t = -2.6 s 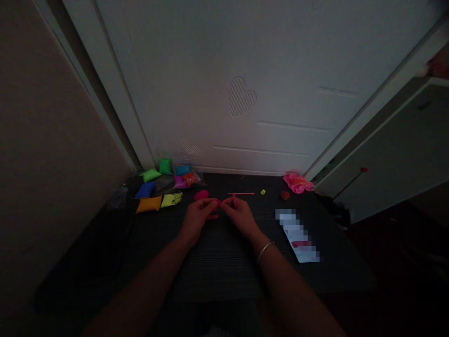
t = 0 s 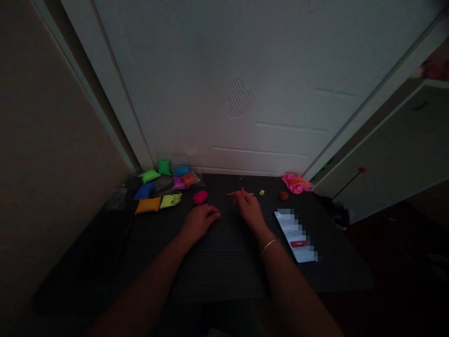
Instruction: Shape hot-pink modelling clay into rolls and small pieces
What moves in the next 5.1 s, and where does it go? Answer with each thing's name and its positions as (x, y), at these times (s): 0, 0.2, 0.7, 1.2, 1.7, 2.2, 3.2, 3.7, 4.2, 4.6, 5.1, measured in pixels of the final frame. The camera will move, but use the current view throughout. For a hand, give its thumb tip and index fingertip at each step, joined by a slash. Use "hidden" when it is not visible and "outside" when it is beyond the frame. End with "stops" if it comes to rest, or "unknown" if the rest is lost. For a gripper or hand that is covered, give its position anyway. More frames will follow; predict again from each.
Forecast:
large hot-pink clay lump: (201, 197) (201, 197) (201, 197) (201, 197) (201, 197) (201, 197) (214, 198) (213, 202) (216, 208) (216, 214) (213, 221)
small hot-pink clay piece: (217, 215) (217, 215) (216, 215) (215, 212) (216, 207) (216, 205) (223, 198) hidden hidden hidden hidden
pink plastic sculpting knife: (241, 195) (237, 204) (238, 200) (239, 204) (252, 213) stops
left hand: (220, 215)/(221, 214) (211, 208)/(213, 208) (217, 216)/(218, 214) (216, 212)/(218, 212) (214, 208)/(215, 208) (215, 205)/(215, 205) (217, 205)/(213, 189) (219, 205)/(218, 197) (219, 204)/(219, 203) (218, 206)/(221, 207) (222, 212)/(222, 218)
right hand: (238, 192)/(231, 196) (228, 205)/(226, 206) (238, 201)/(235, 195) (235, 201)/(236, 198) (219, 209)/(216, 210) (218, 205)/(215, 207) (225, 198)/(223, 200) (221, 202)/(217, 200) (223, 202)/(220, 198) (220, 208)/(218, 207) (219, 217)/(214, 212)

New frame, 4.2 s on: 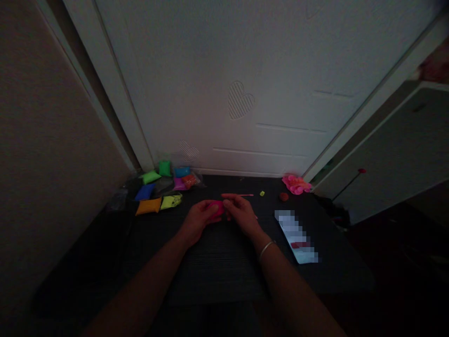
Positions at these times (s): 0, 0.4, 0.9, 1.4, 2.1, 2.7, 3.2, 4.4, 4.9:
large hot-pink clay lump: (216, 209) (217, 215) (214, 222) (211, 219) (209, 217) (210, 216) (212, 219) (213, 207) (214, 215)
left hand: (219, 205)/(220, 204) (218, 207)/(221, 207) (222, 213)/(222, 219) (219, 211)/(216, 217) (219, 211)/(218, 213) (220, 210)/(219, 212) (222, 212)/(223, 207) (215, 213)/(218, 201) (213, 207)/(218, 199)
right hand: (224, 203)/(220, 199) (221, 209)/(219, 208) (220, 217)/(215, 213) (219, 217)/(216, 213) (220, 214)/(215, 209) (221, 212)/(217, 209) (224, 207)/(218, 202) (225, 204)/(224, 196) (221, 210)/(222, 207)

